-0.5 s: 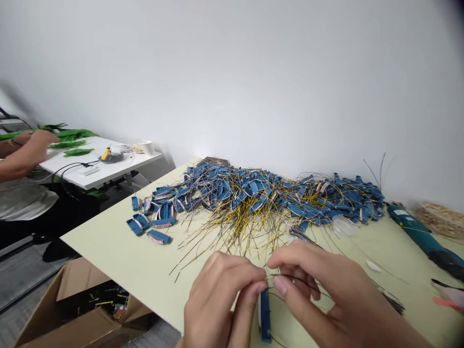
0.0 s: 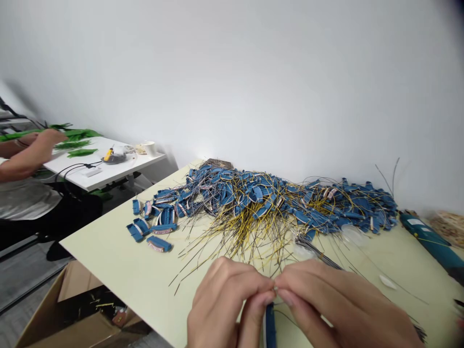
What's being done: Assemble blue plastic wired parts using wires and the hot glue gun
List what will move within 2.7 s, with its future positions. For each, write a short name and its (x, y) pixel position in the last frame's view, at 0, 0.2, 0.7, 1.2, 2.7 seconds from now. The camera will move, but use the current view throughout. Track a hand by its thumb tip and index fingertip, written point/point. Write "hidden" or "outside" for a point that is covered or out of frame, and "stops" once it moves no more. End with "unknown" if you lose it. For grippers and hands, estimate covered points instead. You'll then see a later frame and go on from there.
thin wire with LED tip: (276, 288) (272, 284) (265, 275) (255, 291) (252, 282)

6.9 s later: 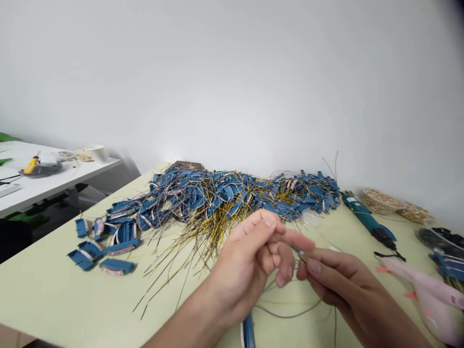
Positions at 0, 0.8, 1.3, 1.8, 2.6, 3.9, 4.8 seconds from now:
blue plastic part with attached wires: (248, 332) (248, 332) (248, 332) (248, 332) (283, 266) (262, 243) (298, 273)
thin wire with LED tip: (301, 256) (328, 257) (290, 263) (275, 290) (307, 252) (344, 243) hidden
right hand: (304, 261)/(298, 278) (334, 267)/(325, 273) (297, 281)/(289, 276) (287, 297)/(274, 298) (319, 264)/(310, 278) (344, 242)/(332, 257) (327, 271)/(322, 245)

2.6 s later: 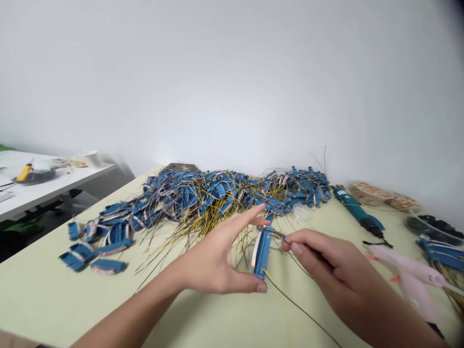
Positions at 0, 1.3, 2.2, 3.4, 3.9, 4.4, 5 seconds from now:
blue plastic part with attached wires: (262, 252) (231, 226) (274, 257) (323, 248) (314, 250) (309, 270) (302, 297)
thin wire with LED tip: (283, 238) (325, 230) hidden hidden hidden hidden hidden
left hand: (267, 295)/(265, 205) (207, 257)/(264, 209) (248, 289)/(299, 226) unknown
right hand: (293, 247)/(285, 261) (324, 229)/(315, 245) (304, 255)/(299, 231) (322, 251)/(321, 239) (313, 252)/(313, 241) (314, 274)/(310, 258) (318, 287)/(307, 261)

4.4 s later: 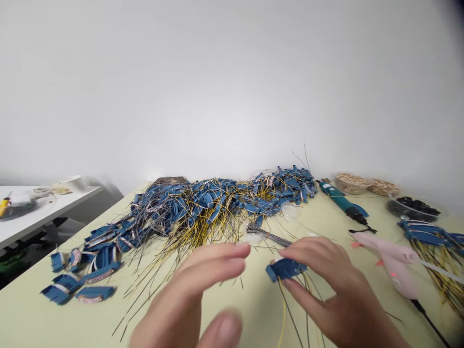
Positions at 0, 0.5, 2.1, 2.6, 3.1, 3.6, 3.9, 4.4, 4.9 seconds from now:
blue plastic part with attached wires: (286, 269) (278, 296) (268, 268) (264, 267) stops
pink hot glue gun: (390, 258) (390, 258) (392, 252) (367, 258) (338, 266) (304, 274) (306, 276) (300, 273) (302, 274)
left hand: (229, 304)/(235, 272) (268, 272)/(270, 272) (271, 268)/(266, 265) (268, 269)/(263, 266) (271, 268)/(263, 264) stops
right hand: (291, 272)/(283, 257) (293, 284)/(278, 261) (378, 260)/(394, 270) unknown

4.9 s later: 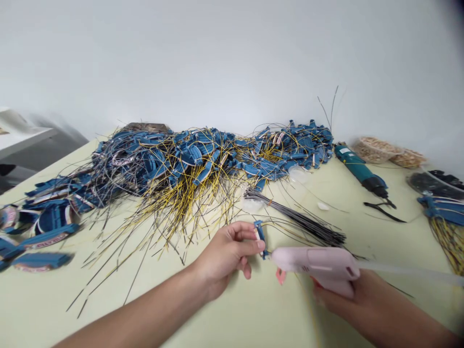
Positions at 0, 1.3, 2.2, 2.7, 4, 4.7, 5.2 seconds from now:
right hand: (316, 284)/(319, 298) (317, 282)/(326, 295) (317, 282)/(327, 299) (313, 283)/(314, 294) (316, 286)/(303, 281) (323, 285)/(313, 278) (321, 286)/(311, 283)

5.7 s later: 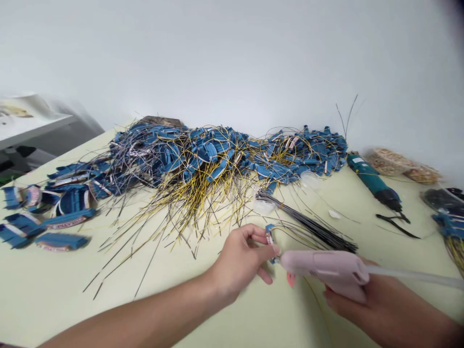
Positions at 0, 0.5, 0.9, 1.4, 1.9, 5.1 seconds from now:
blue plastic part with attached wires: (270, 243) (270, 243) (271, 243) (270, 243) (269, 243) (270, 232)
left hand: (283, 248)/(271, 243) (283, 250)/(271, 243) (282, 249)/(271, 243) (282, 249)/(271, 243) (282, 249)/(270, 243) (277, 227)/(262, 230)

